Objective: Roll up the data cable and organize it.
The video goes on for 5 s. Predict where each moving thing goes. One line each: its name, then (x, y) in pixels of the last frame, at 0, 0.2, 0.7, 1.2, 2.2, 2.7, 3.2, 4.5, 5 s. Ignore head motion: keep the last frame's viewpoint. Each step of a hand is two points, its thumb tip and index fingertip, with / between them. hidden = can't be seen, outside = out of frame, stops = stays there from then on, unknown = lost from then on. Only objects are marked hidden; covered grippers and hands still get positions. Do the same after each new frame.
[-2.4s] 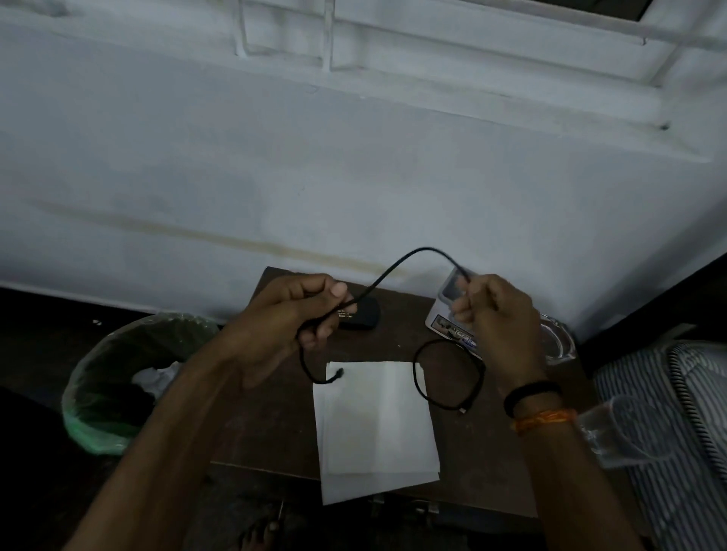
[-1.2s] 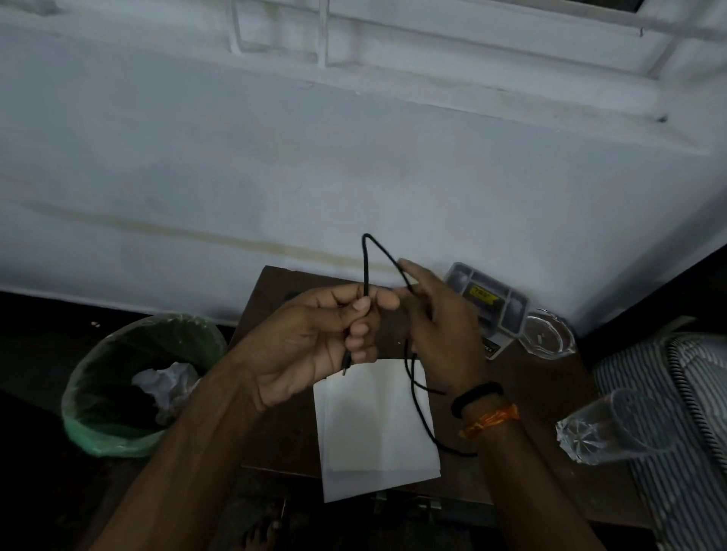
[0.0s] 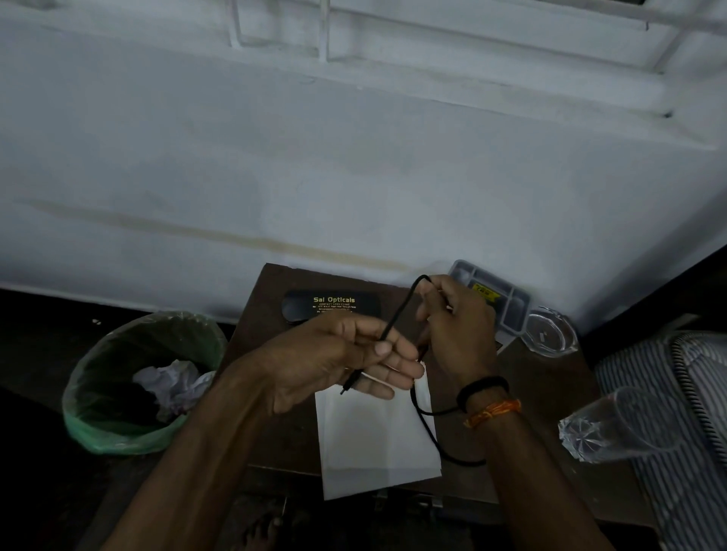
black data cable: (418, 290) (395, 313) (379, 328) (384, 309) (364, 309) (374, 301) (351, 294) (323, 276) (203, 245)
white tissue: (377, 425) (377, 425) (377, 425) (377, 425) (377, 425) (377, 425) (377, 425) (361, 472) (362, 459)
white tissue: (363, 482) (363, 482) (363, 482) (363, 482) (363, 482) (363, 482) (363, 482) (375, 544) outside
left hand: (394, 349)/(415, 354) (402, 348)/(426, 326) (354, 304)/(351, 247) (376, 345)/(400, 319) (366, 315)/(380, 307) (368, 290)/(392, 310) (345, 279)/(362, 257) (308, 283)/(316, 245) (228, 249)/(230, 235)
right hand: (426, 280)/(416, 301) (400, 308)/(393, 325) (371, 332)/(372, 348) (406, 283)/(397, 298) (388, 302)/(384, 318) (407, 290)/(388, 290) (366, 337)/(360, 354) (347, 453)/(345, 394) (355, 433)/(387, 385)

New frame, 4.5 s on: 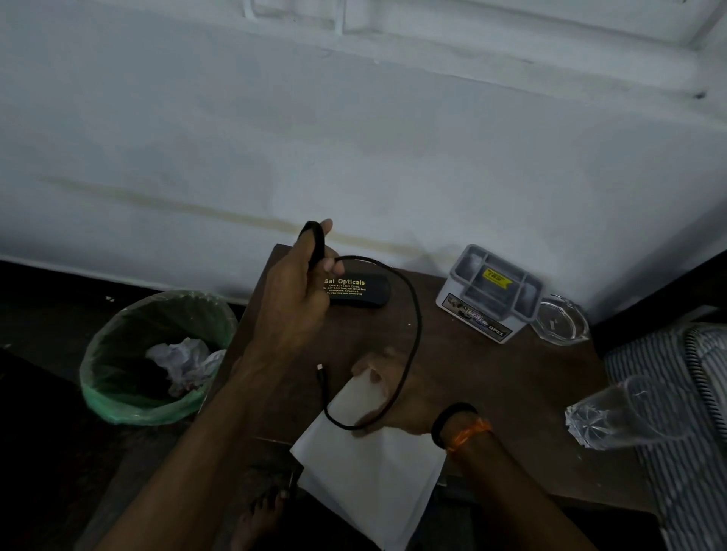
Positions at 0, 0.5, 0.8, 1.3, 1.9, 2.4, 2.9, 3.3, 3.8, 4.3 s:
black data cable: (335, 256) (216, 222) (241, 228) (313, 250) (330, 276) (334, 270) (313, 253) (344, 275) (371, 309) (354, 275)
white tissue: (369, 449) (370, 437) (387, 382) (388, 391) stops
white tissue: (381, 517) (364, 524) (380, 444) (389, 444) stops
left hand: (320, 262)/(329, 224) (241, 227)/(242, 212) (258, 240)/(259, 225) (310, 281)/(316, 255) (315, 280)/(329, 295) (330, 254)/(342, 267) (321, 250)/(336, 248) (346, 271)/(358, 289) (367, 280)/(370, 317) (340, 245)/(357, 265)
right hand: (355, 430)/(354, 374) (363, 412)/(395, 368) (390, 362)/(420, 340) (379, 271)/(335, 303) (396, 262)/(369, 279) (361, 279)/(341, 300) (342, 297)/(339, 324) (357, 293)/(353, 308) (406, 271)/(392, 270) (388, 287)/(377, 301)

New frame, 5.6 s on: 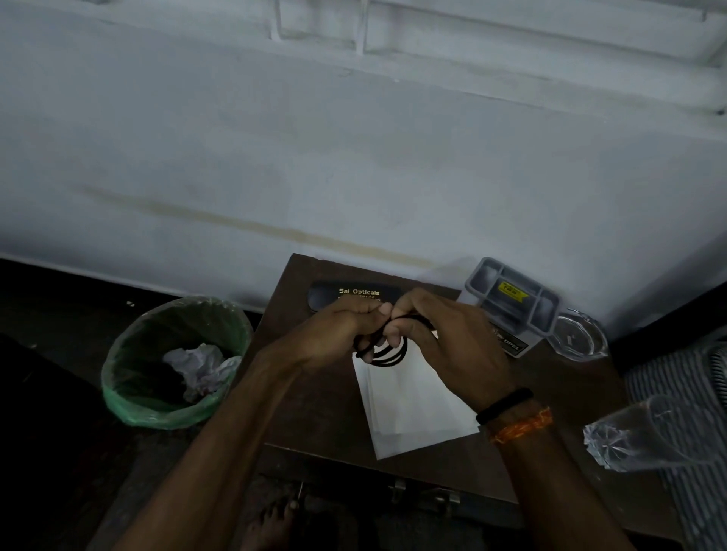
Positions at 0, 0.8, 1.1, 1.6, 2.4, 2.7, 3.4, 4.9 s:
black data cable: (384, 343) (349, 289) (346, 296) (375, 301) (373, 294) (373, 297) (366, 309) (390, 349)
left hand: (389, 308)/(396, 339) (331, 269)/(348, 278) (333, 279)/(344, 278) (363, 287)/(376, 303) (366, 267)/(385, 294) (365, 271)/(381, 292) (370, 286)/(386, 298) (392, 318)/(409, 340)
right hand: (394, 317)/(396, 323) (354, 353)/(369, 365) (392, 377)/(413, 392) (397, 302)/(384, 308) (391, 303)/(376, 291) (389, 310)/(372, 319) (358, 366)/(361, 359) (418, 318)/(401, 311)

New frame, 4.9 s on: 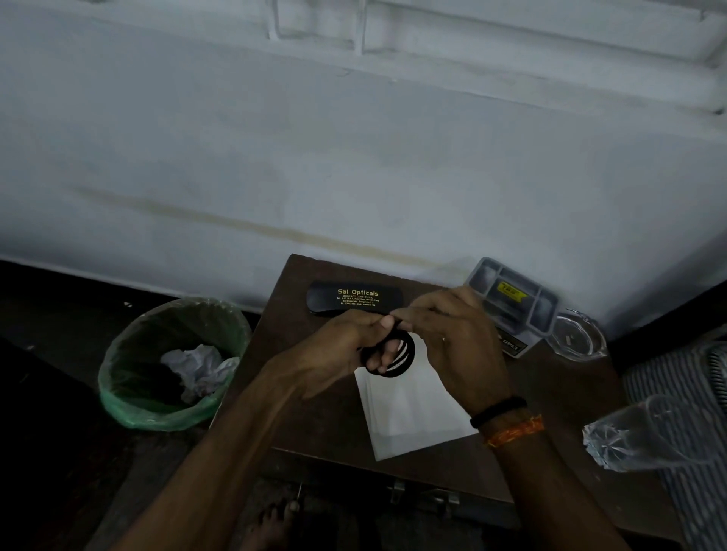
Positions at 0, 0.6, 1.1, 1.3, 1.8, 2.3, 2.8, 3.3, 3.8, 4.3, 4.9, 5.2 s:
black data cable: (390, 350) (382, 330) (395, 332) (396, 334) (398, 332) (401, 335) (395, 352) (387, 346) (398, 333) (389, 330) stops
left hand: (391, 319)/(408, 341) (381, 297)/(391, 325) (393, 308)/(402, 320) (392, 309)/(399, 321) (395, 322)/(391, 309) (395, 342)/(400, 308) (394, 358)/(399, 324) (386, 360)/(391, 318) (384, 352)/(393, 312) (388, 337)/(394, 314) (379, 309)/(385, 290) (368, 316)/(381, 295)
right hand: (417, 319)/(400, 311) (393, 334)/(389, 294) (407, 324)/(398, 298) (407, 325)/(402, 297) (411, 335)/(404, 305) (415, 326)/(404, 299) (410, 337)/(392, 328) (403, 338)/(395, 348) (418, 330)/(415, 336) (409, 330)/(406, 343) (426, 328)/(431, 352) (427, 334)/(424, 355)

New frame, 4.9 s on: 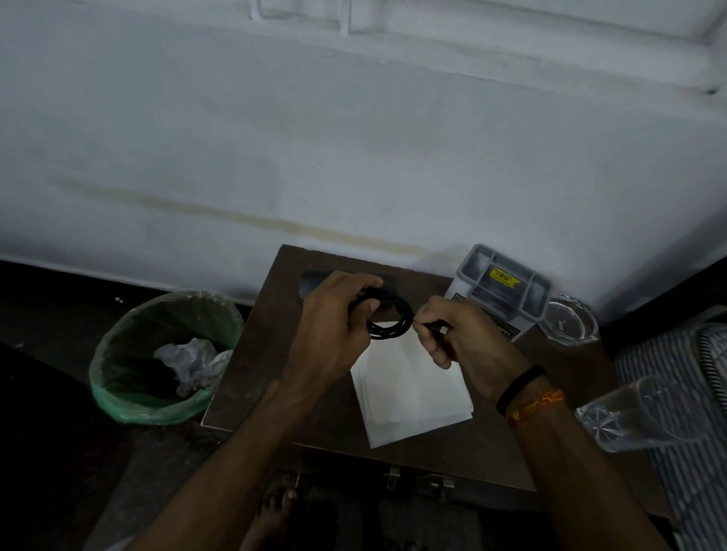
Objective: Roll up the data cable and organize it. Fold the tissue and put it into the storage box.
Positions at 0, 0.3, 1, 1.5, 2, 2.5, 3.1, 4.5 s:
black data cable: (384, 315) (381, 320) (386, 328) (393, 343) (433, 310) (422, 293) stops
white tissue: (410, 376) (410, 376) (410, 376) (410, 376) (410, 376) (410, 376) (409, 361) (445, 328)
left hand: (370, 297)/(377, 278) (360, 304)/(373, 283) (377, 324)/(374, 292) (377, 321)/(370, 305) (385, 336)/(383, 310) (359, 331)/(353, 296) (363, 343)/(356, 305) (418, 322)/(420, 297)
right hand: (418, 316)/(423, 339) (419, 321)/(416, 342) (392, 344)/(392, 323) (400, 338)/(402, 334) (442, 313)/(445, 317) (424, 299)/(432, 301) (437, 325)/(452, 321) (444, 336)/(457, 307)

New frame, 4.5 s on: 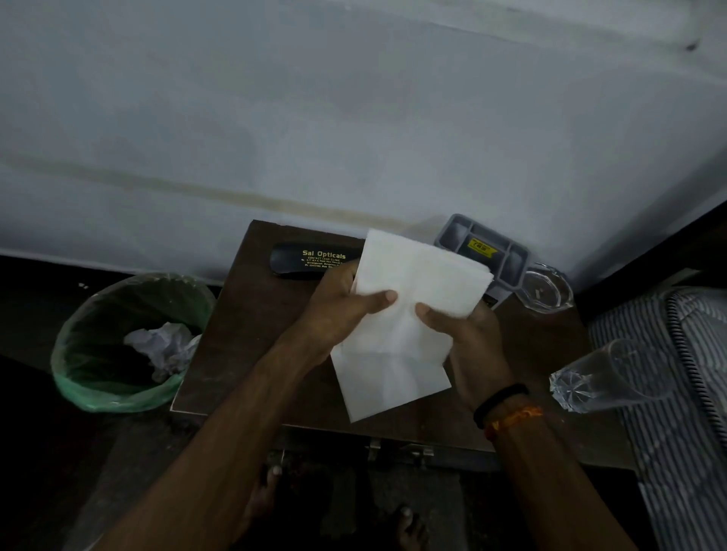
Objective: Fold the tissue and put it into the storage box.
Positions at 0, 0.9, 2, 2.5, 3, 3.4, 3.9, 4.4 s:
white tissue: (415, 295) (414, 306) (387, 271) (379, 288) (404, 275) (410, 279) (486, 253) (582, 238)
left hand: (393, 294)/(395, 269) (390, 325)/(380, 292) (378, 268)/(400, 279) (368, 268)/(385, 277) (392, 325)/(396, 293) (392, 323)/(395, 301) (401, 308)/(407, 306) (445, 281)/(464, 211)
right hand: (421, 308)/(434, 279) (388, 331)/(405, 305) (374, 323)/(396, 267) (382, 305)/(396, 288) (398, 303)/(397, 289) (417, 305)/(415, 311) (477, 279)/(473, 280) (547, 264)/(549, 274)

